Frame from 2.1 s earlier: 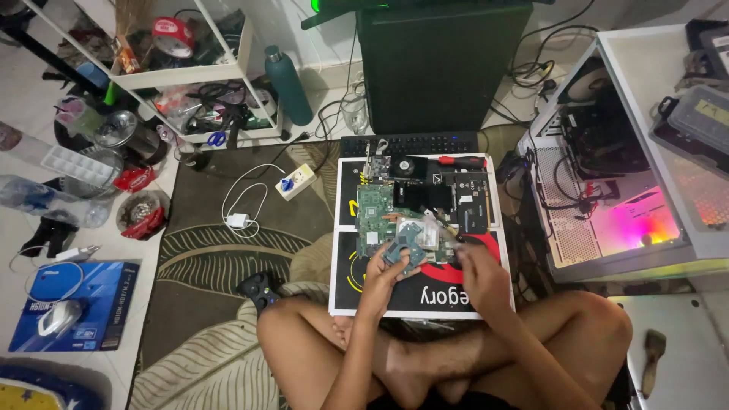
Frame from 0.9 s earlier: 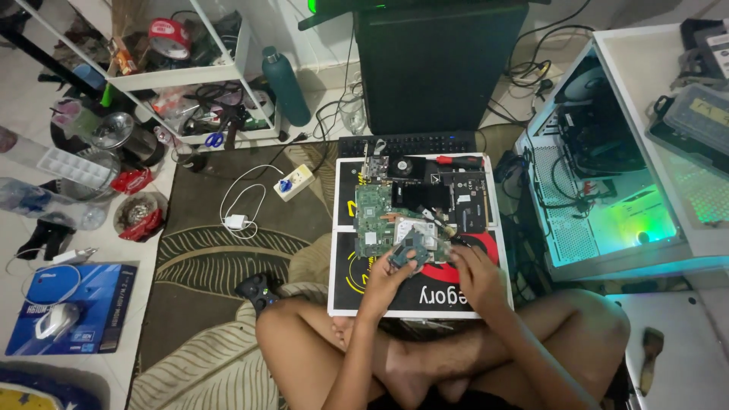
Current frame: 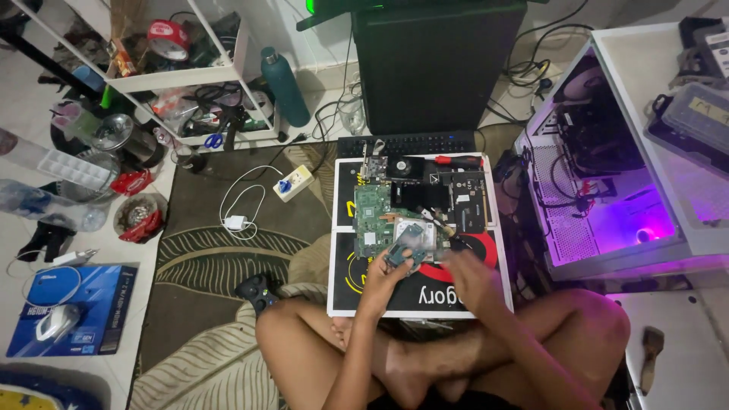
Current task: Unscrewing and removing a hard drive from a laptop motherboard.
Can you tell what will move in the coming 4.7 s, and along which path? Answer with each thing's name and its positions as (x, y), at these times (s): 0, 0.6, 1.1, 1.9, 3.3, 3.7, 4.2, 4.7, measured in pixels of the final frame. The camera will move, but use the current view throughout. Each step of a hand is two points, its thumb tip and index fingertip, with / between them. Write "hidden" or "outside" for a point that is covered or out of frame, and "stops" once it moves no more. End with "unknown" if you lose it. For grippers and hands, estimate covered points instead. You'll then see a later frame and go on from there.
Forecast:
small cleaning brush: (433, 255) (430, 254) (423, 258) (435, 247) (419, 262) (431, 246) stops
left hand: (412, 262)/(408, 246) (414, 263)/(410, 247) (415, 262)/(409, 245) (407, 261)/(401, 243) (375, 241)/(389, 238) (382, 243)/(396, 241) (408, 257)/(405, 239) (418, 267)/(409, 246)

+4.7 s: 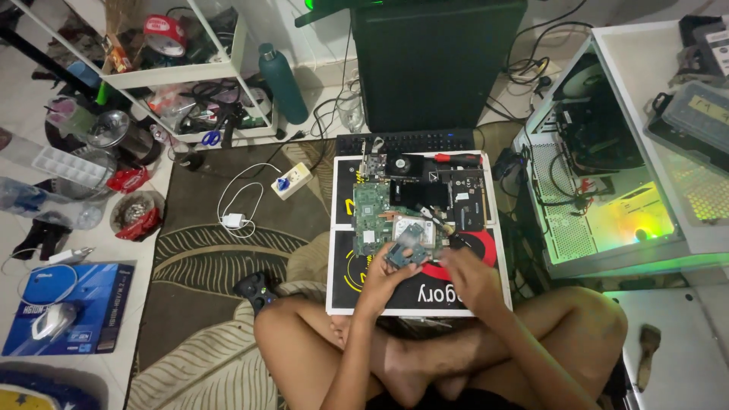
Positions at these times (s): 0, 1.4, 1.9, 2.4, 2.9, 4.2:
small cleaning brush: (433, 247) (439, 234) (430, 253) (435, 249) (435, 246) (417, 266)
right hand: (442, 263)/(439, 259) (454, 253)/(449, 250) (440, 266)/(439, 260) (448, 261)/(446, 257) (447, 256)/(446, 253) (435, 271)/(431, 262)

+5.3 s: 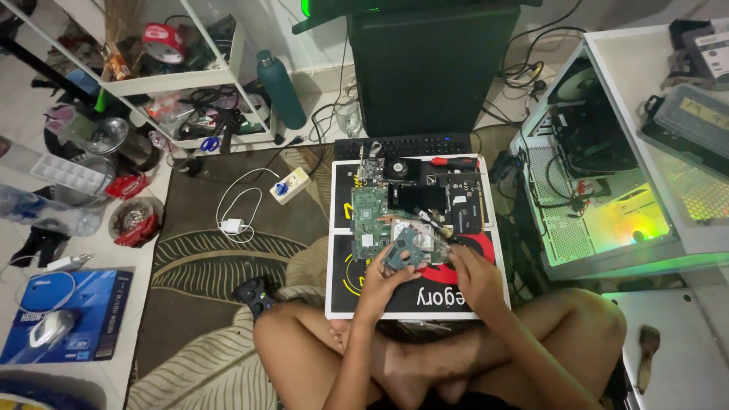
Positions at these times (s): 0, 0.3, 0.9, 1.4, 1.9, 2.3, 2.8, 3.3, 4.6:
small cleaning brush: (439, 241) (424, 257) (420, 257) (427, 253) (437, 242) (417, 261) (415, 264) (413, 267) (426, 250)
left hand: (416, 268)/(402, 239) (416, 269)/(403, 240) (411, 267)/(401, 243) (412, 267)/(402, 243) (396, 258)/(392, 239) (379, 247)/(384, 238) stops
right hand: (451, 256)/(446, 250) (443, 268)/(436, 263) (441, 269)/(434, 261) (445, 264)/(438, 258) (449, 259)/(443, 253) (441, 271)/(431, 261) (440, 272)/(431, 263) (435, 277)/(426, 269) (444, 263)/(439, 258)

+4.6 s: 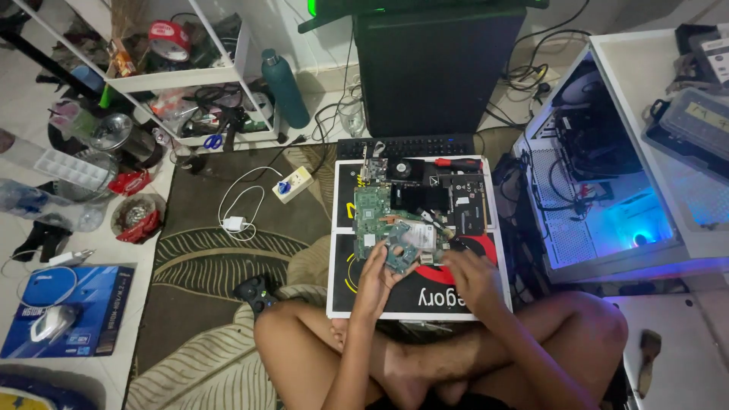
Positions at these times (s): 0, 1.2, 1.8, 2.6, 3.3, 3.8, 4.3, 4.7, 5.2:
small cleaning brush: (428, 251) (439, 239) (423, 257) (438, 245) (437, 240) (447, 232) (441, 229) (433, 249) (439, 242)
left hand: (383, 246)/(392, 236) (420, 266)/(412, 237) (414, 270)/(406, 244) (420, 269)/(413, 243) (417, 271)/(409, 244) (419, 271)/(413, 248) (414, 269)/(403, 246) stops
right hand: (446, 264)/(441, 258) (449, 261)/(445, 252) (440, 270)/(439, 263) (450, 258)/(451, 250) (449, 262)/(449, 254) (461, 256)/(460, 250) (455, 257)/(453, 251) (447, 265)/(442, 259) (449, 261)/(445, 253)

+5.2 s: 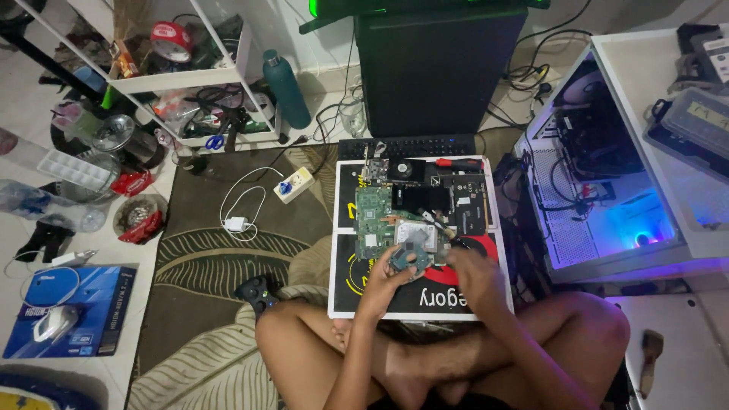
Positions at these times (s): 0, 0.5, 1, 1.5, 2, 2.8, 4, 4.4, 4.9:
small cleaning brush: (440, 243) (437, 247) (438, 243) (441, 232) (438, 247) (417, 265) (418, 261) (428, 254) (418, 269)
left hand: (414, 271)/(403, 245) (415, 269)/(404, 245) (414, 269)/(405, 244) (413, 268)/(403, 243) (410, 265)/(399, 240) (413, 270)/(401, 244) (414, 268)/(403, 244) (387, 249)/(390, 236) (381, 246)/(388, 237)
right hand: (450, 262)/(446, 254) (450, 260)/(444, 253) (454, 258)/(448, 254) (455, 256)/(453, 250) (454, 258)/(451, 251) (434, 274)/(430, 266) (439, 273)/(437, 264) (447, 266)/(444, 259) (442, 275)/(437, 269)

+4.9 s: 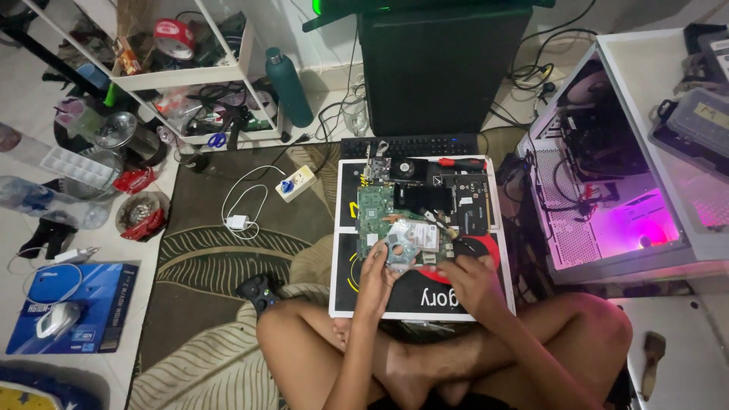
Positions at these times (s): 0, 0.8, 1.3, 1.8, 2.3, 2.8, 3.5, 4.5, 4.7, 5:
small blue-green circuit board: (400, 249) (406, 250) (408, 251) (409, 252) (410, 252) (414, 250) (415, 251) (416, 253) stops
small cleaning brush: (419, 268) (437, 248) (441, 238) (442, 229) (442, 229) (442, 230) (443, 229) (443, 230) (441, 235) (441, 246)
left hand: (383, 245)/(389, 236) (392, 245)/(395, 236) (393, 247)/(398, 238) (389, 250)/(398, 240) (390, 251)/(400, 239) (414, 269)/(404, 239) (414, 267)/(406, 241) stops
right hand: (443, 273)/(438, 268) (452, 262)/(447, 257) (451, 258)/(448, 254) (457, 257)/(455, 251) (457, 253)/(455, 248) (456, 252)/(456, 248) (458, 255)/(455, 250) (455, 256)/(453, 249) (456, 259)/(453, 253) (451, 261)/(448, 256)

